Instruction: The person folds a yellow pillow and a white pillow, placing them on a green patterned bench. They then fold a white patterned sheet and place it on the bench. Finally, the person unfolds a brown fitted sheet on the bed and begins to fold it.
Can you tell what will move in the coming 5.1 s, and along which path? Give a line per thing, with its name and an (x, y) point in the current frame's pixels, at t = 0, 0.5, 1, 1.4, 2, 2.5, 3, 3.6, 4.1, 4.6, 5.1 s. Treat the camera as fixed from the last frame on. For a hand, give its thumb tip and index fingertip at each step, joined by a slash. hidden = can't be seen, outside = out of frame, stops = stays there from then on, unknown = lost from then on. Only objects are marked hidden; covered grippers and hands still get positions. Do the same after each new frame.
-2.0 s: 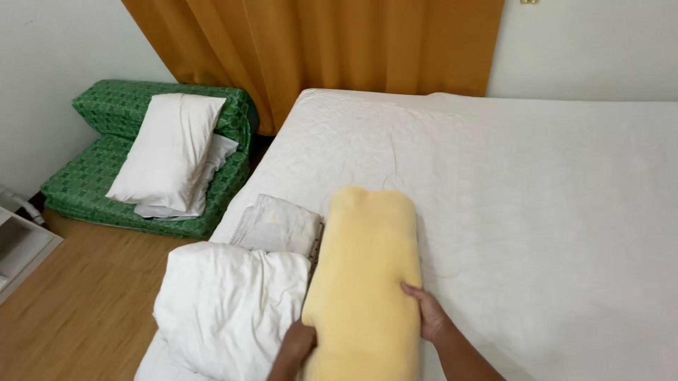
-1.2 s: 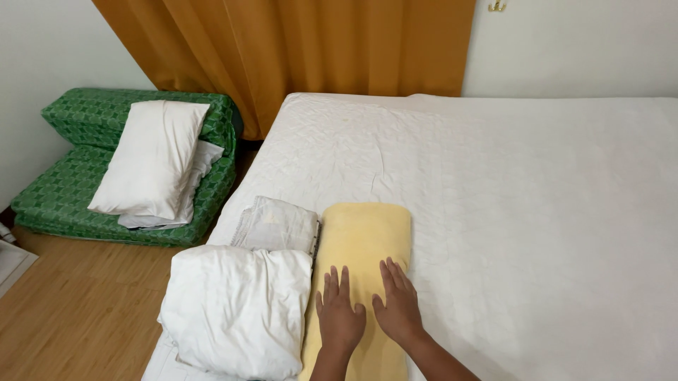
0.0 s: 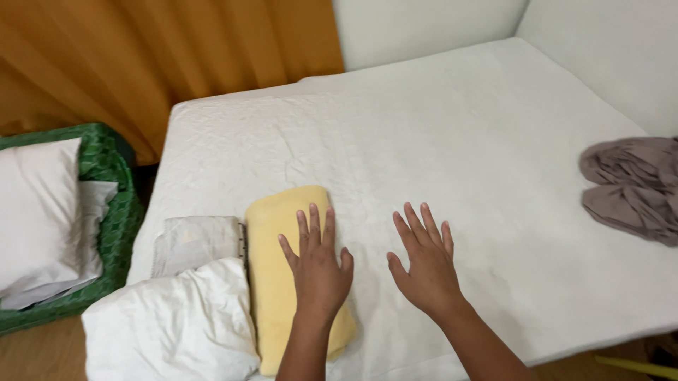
left hand: (343, 252)/(328, 208) (431, 243)/(413, 196) (533, 226)/(516, 178) (570, 199)/(546, 161) (583, 186)/(568, 144) (657, 169)/(639, 127) (671, 170)/(656, 130) (564, 181)/(553, 140) (514, 214)/(497, 175) (476, 245)/(448, 209) (370, 289)/(333, 252)
right hand: (390, 255)/(396, 214) (468, 244)/(476, 200) (569, 222)/(576, 179) (601, 204)/(612, 162) (626, 192)/(642, 153) outside outside (624, 176)/(627, 132) (566, 208)/(555, 164) (512, 232)/(493, 189) (420, 278)/(407, 226)

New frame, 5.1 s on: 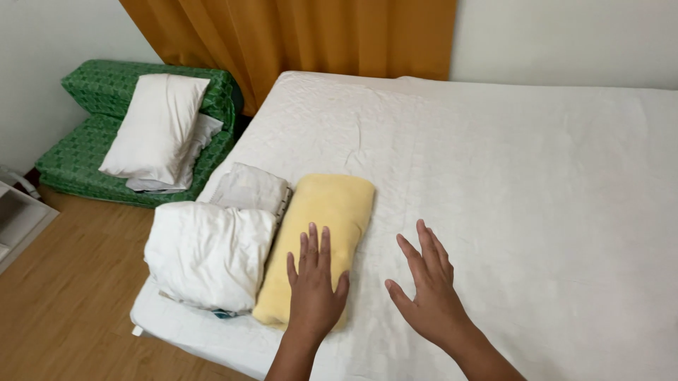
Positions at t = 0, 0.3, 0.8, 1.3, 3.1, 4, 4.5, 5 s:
folded yellow blanket: (316, 249) (316, 249) (316, 249) (337, 246) (375, 257) (287, 235) (277, 225) (250, 215)
left hand: (345, 274)/(324, 229) (324, 263)/(297, 224) (336, 238)/(314, 205) (324, 236)/(309, 217) (323, 262)/(341, 251) (240, 233)/(260, 222) (234, 233)/(252, 216) (195, 217)/(216, 202)
right hand: (388, 284)/(397, 234) (371, 280)/(382, 233) (368, 239)/(382, 216) (363, 237)/(376, 234) (384, 310)/(373, 313) (368, 237)/(365, 240) (340, 263)/(338, 269) (297, 250)/(303, 247)

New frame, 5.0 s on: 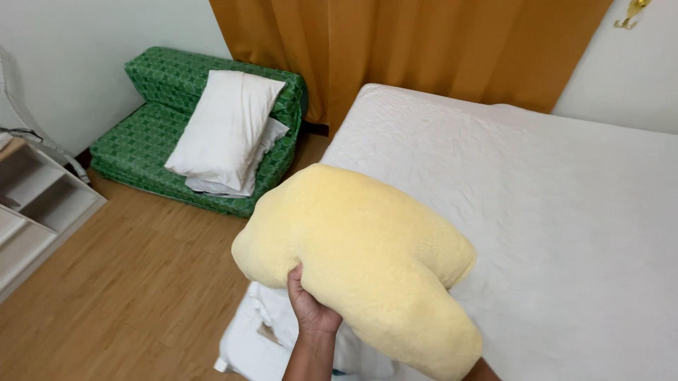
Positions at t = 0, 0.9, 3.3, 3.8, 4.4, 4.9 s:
folded yellow blanket: (358, 262) (277, 244) (143, 130) (170, 105) (183, 84) (180, 73)
left hand: (301, 265)/(321, 243) (145, 259)/(185, 232) (78, 124)/(104, 120) (119, 104)/(135, 96) (135, 87)/(148, 81) (137, 71)/(149, 64)
right hand: (421, 320)/(415, 309) (378, 283)/(374, 274) unknown

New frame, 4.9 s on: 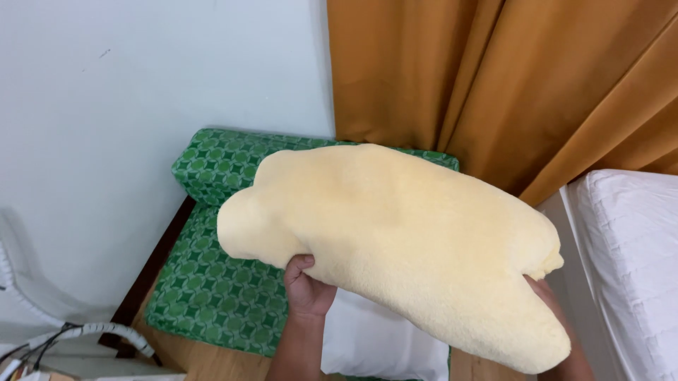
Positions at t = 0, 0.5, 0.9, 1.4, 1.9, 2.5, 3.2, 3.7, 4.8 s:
folded yellow blanket: (394, 243) (391, 211) (401, 183) (394, 169) (387, 178) (391, 169) (397, 153) stops
left hand: (310, 260)/(314, 228) (331, 220)/(333, 200) (359, 187)/(356, 177) (363, 177)/(360, 171) (365, 199)/(354, 199) (395, 184)/(384, 162) (395, 164)/(389, 144) (401, 169)/(396, 138) (517, 301)/(507, 255)
right hand: (511, 291)/(505, 276) (489, 239)/(486, 232) (477, 189)/(472, 191) (452, 172)/(452, 174) (434, 177)/(446, 161) (403, 187)/(415, 164) (412, 183)/(417, 156) (422, 176)/(435, 145) (570, 316)/(586, 267)

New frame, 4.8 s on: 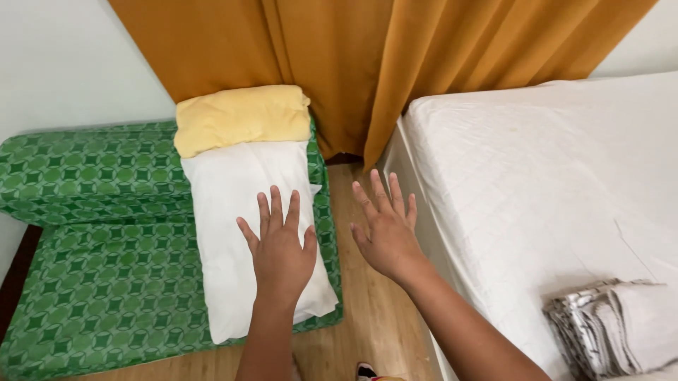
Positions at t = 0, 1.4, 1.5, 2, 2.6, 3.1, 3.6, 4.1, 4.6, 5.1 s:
left hand: (309, 229)/(293, 193) outside outside outside outside outside outside outside outside/(671, 334) outside
right hand: (353, 227)/(356, 184) outside outside outside outside outside outside outside outside outside

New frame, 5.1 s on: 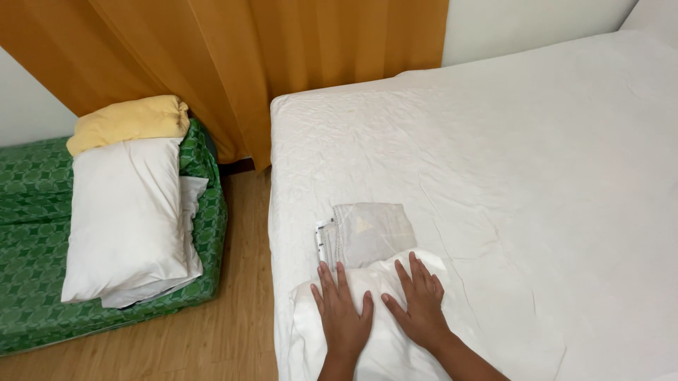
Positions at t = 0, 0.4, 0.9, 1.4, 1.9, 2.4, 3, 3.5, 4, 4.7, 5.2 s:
stack of folded sheets with white top: (379, 328) (379, 328) (379, 328) (373, 337) (383, 358) (392, 375) outside outside outside outside outside
left hand: (368, 293)/(336, 263) (363, 319)/(332, 291) (359, 328)/(308, 314) (357, 333)/(298, 320) (340, 355)/(326, 353) (335, 375)/(341, 364) outside/(311, 376) outside outside outside outside
right hand: (385, 297)/(399, 262) (395, 315)/(420, 280) (396, 323)/(444, 288) (399, 325)/(448, 295) (426, 344)/(434, 348) (446, 354)/(427, 351) (447, 345)/(441, 321) (397, 343)/(401, 311) (241, 336)/(266, 309) (29, 315)/(105, 268) outside

